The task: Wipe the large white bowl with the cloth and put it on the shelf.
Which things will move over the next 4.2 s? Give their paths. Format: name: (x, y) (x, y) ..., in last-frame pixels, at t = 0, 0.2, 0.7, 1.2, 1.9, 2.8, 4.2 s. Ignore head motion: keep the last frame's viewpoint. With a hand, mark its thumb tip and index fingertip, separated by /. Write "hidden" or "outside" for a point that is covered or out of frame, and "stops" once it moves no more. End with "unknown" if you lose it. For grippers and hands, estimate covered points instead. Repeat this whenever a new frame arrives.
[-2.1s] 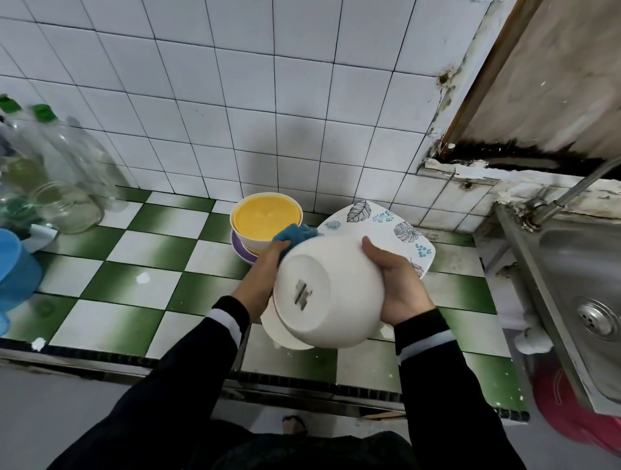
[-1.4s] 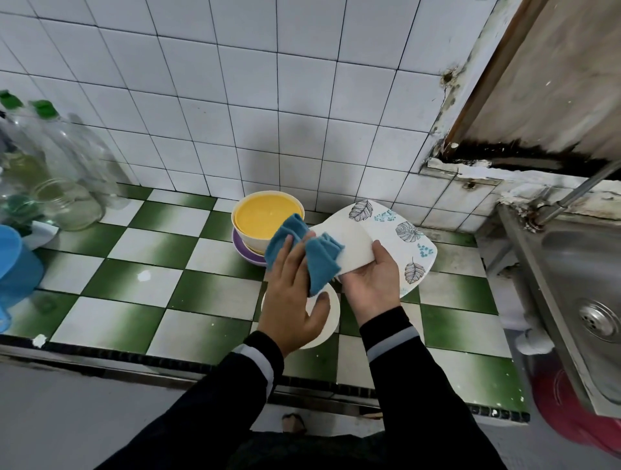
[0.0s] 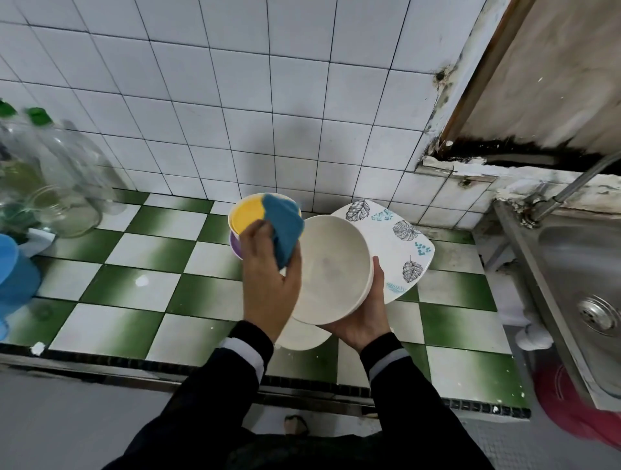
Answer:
large white bowl: (326, 269) (323, 274) (318, 269) (333, 270) (332, 273) (461, 319) outside
blue cloth: (282, 226) (301, 259) (342, 279) (289, 226) (349, 295) (388, 251) outside
left hand: (295, 244)/(277, 226) (313, 277)/(314, 256) (350, 276)/(355, 277) (298, 234)/(295, 228) (349, 283)/(357, 278) (397, 265)/(393, 232) outside
right hand: (369, 256)/(321, 259) (360, 258)/(315, 260) (363, 263)/(316, 264) (372, 264)/(323, 263) (381, 264)/(331, 269) (521, 331)/(474, 308) outside

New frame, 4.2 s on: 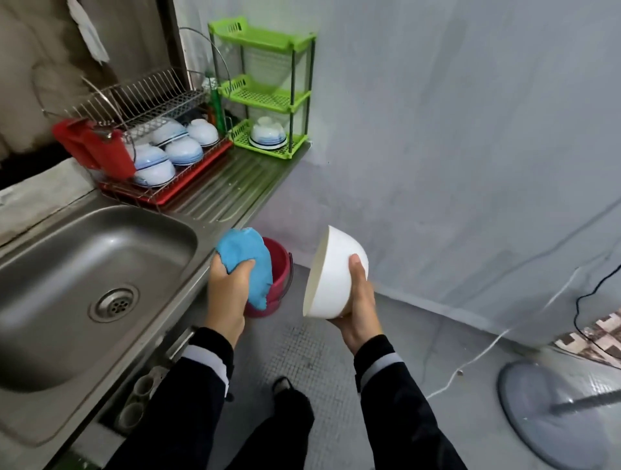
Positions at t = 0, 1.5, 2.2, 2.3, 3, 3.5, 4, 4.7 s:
large white bowl: (335, 273) (249, 70) (268, 72) (268, 73) hidden hidden hidden hidden
blue cloth: (246, 264) (224, 110) (221, 130) (216, 134) (141, 245) outside outside hidden
left hand: (252, 258)/(239, 238) (224, 107)/(215, 96) (220, 126)/(209, 120) (215, 132)/(203, 124) (146, 243)/(116, 239) outside outside unknown
right hand: (351, 258)/(343, 261) (239, 65)/(262, 58) (245, 84)/(251, 73) (240, 98)/(240, 89) (172, 223)/(157, 218) (70, 390)/(31, 385) outside outside

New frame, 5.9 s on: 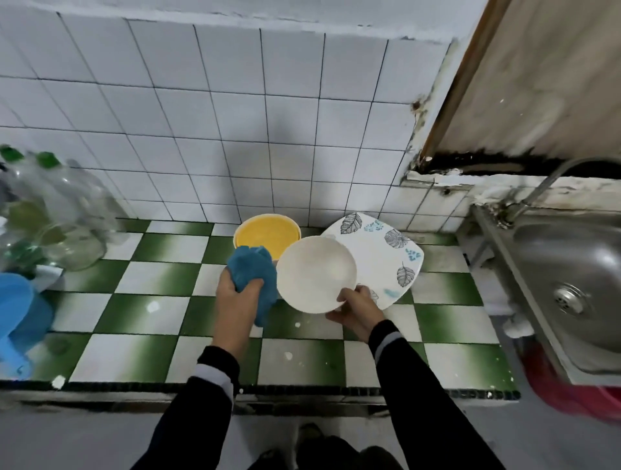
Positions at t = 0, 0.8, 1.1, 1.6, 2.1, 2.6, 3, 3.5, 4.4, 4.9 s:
large white bowl: (316, 274) (394, 251) (393, 246) (399, 241) (340, 269) (327, 266) (336, 265) (339, 269) (324, 278) (321, 278)
blue cloth: (253, 276) (299, 263) (316, 258) (322, 259) (301, 242) (330, 288) (375, 273) (340, 279) (343, 270) (331, 271)
left hand: (260, 277)/(251, 256) (304, 258)/(292, 241) (321, 258)/(311, 239) (328, 257)/(316, 239) (315, 258)/(303, 236) (337, 299)/(339, 286) (374, 294)/(379, 283) (354, 298)/(345, 267) (337, 268)/(344, 271) (341, 288)/(338, 269)
right hand: (337, 300)/(343, 292) (393, 262)/(428, 257) (396, 265)/(426, 239) (401, 258)/(429, 237) (351, 290)/(356, 275) (342, 279)/(351, 261) (379, 266)/(359, 280) (375, 266)/(339, 261) (368, 273)/(324, 275) (358, 272)/(319, 272)

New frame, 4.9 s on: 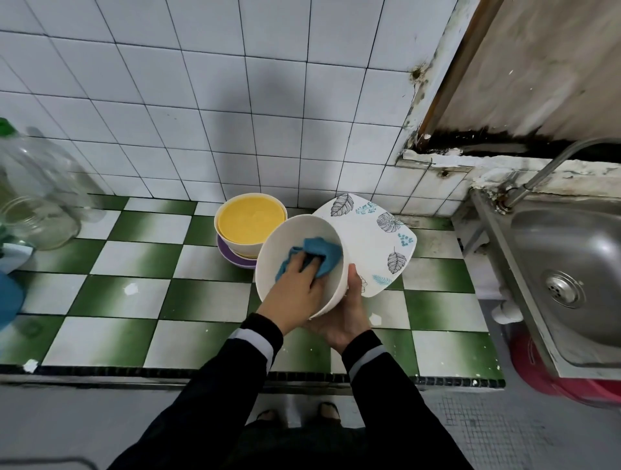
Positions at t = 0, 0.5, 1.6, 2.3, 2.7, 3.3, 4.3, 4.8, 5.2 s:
large white bowl: (302, 265) (314, 262) (312, 257) (309, 269) (318, 265) (308, 261) (319, 268) (319, 263) (324, 262)
blue cloth: (313, 257) (336, 279) (338, 256) (315, 240) (322, 260) (328, 255) (305, 283) (317, 266) (298, 275)
left hand: (324, 275)/(321, 254) (344, 276)/(352, 286) (342, 248)/(348, 244) (318, 263)/(315, 238) (324, 281)/(317, 254) (332, 248)/(345, 245) (323, 296)/(330, 291) (325, 249)/(336, 244) (328, 265)/(326, 250)
right hand: (340, 260)/(301, 258) (363, 268)/(319, 265) (356, 261)/(317, 251) (348, 268)/(307, 260) (351, 264)/(317, 255) (346, 260)/(312, 249) (344, 267)/(319, 265) (334, 258)/(322, 254) (360, 253)/(330, 255)

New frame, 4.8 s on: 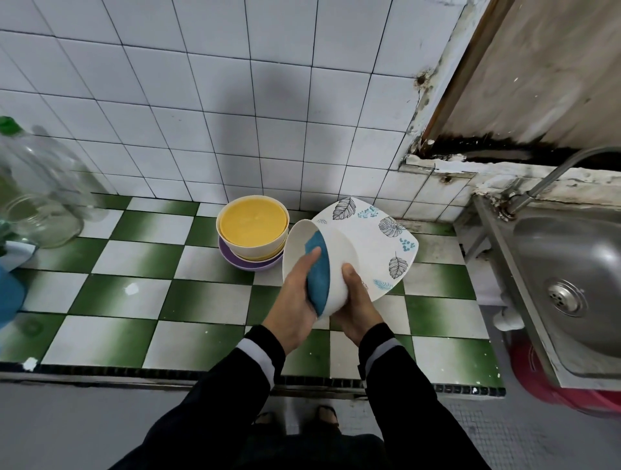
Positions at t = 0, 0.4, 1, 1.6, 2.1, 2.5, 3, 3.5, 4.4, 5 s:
large white bowl: (320, 267) (325, 267) (334, 248) (327, 278) (327, 282) (325, 253) (325, 260) (321, 262) (320, 266) (326, 268)
blue cloth: (318, 271) (299, 280) (280, 295) (326, 243) (320, 241) (269, 255) (319, 238) (298, 224) (268, 261) (295, 252)
left hand: (327, 254)/(338, 249) (329, 271)/(328, 255) (278, 260)/(280, 261) (324, 247)/(333, 224) (314, 248)/(321, 229) (266, 241)/(271, 232) (322, 252)/(323, 224) (296, 239)/(295, 221) (270, 258)/(275, 247) (328, 296)/(293, 250)
right hand: (336, 263)/(323, 258) (361, 258)/(332, 260) (383, 249)/(370, 235) (330, 260)/(318, 250) (334, 256)/(326, 248) (368, 245)/(362, 233) (334, 245)/(339, 236) (336, 248)/(330, 240) (360, 248)/(356, 241) (355, 241)/(357, 233)

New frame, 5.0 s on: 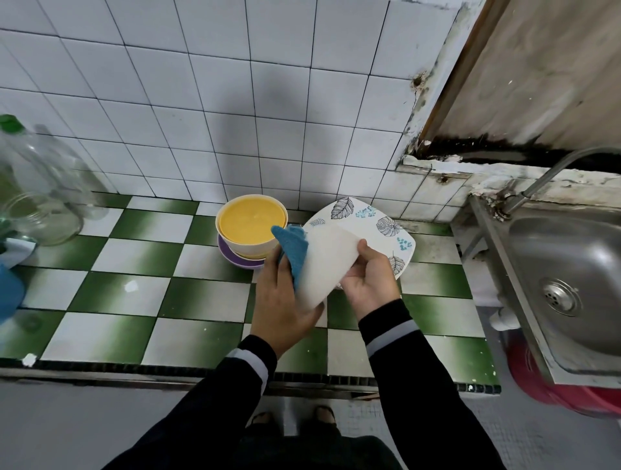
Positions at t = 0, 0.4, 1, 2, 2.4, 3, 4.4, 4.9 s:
large white bowl: (323, 265) (302, 275) (321, 279) (304, 270) (315, 272) (301, 267) outside outside
blue cloth: (293, 249) (250, 268) (253, 255) (324, 272) (283, 231) (313, 286) outside outside
left hand: (325, 292)/(291, 247) (263, 271)/(262, 261) (261, 255)/(242, 247) (325, 250)/(336, 251) (270, 212)/(285, 205) (314, 295)/(316, 294) outside outside
right hand: (352, 238)/(353, 230) (359, 228)/(346, 242) (362, 263)/(326, 262) (344, 258)/(306, 257) (359, 269)/(313, 259) (335, 260)/(305, 270) outside outside

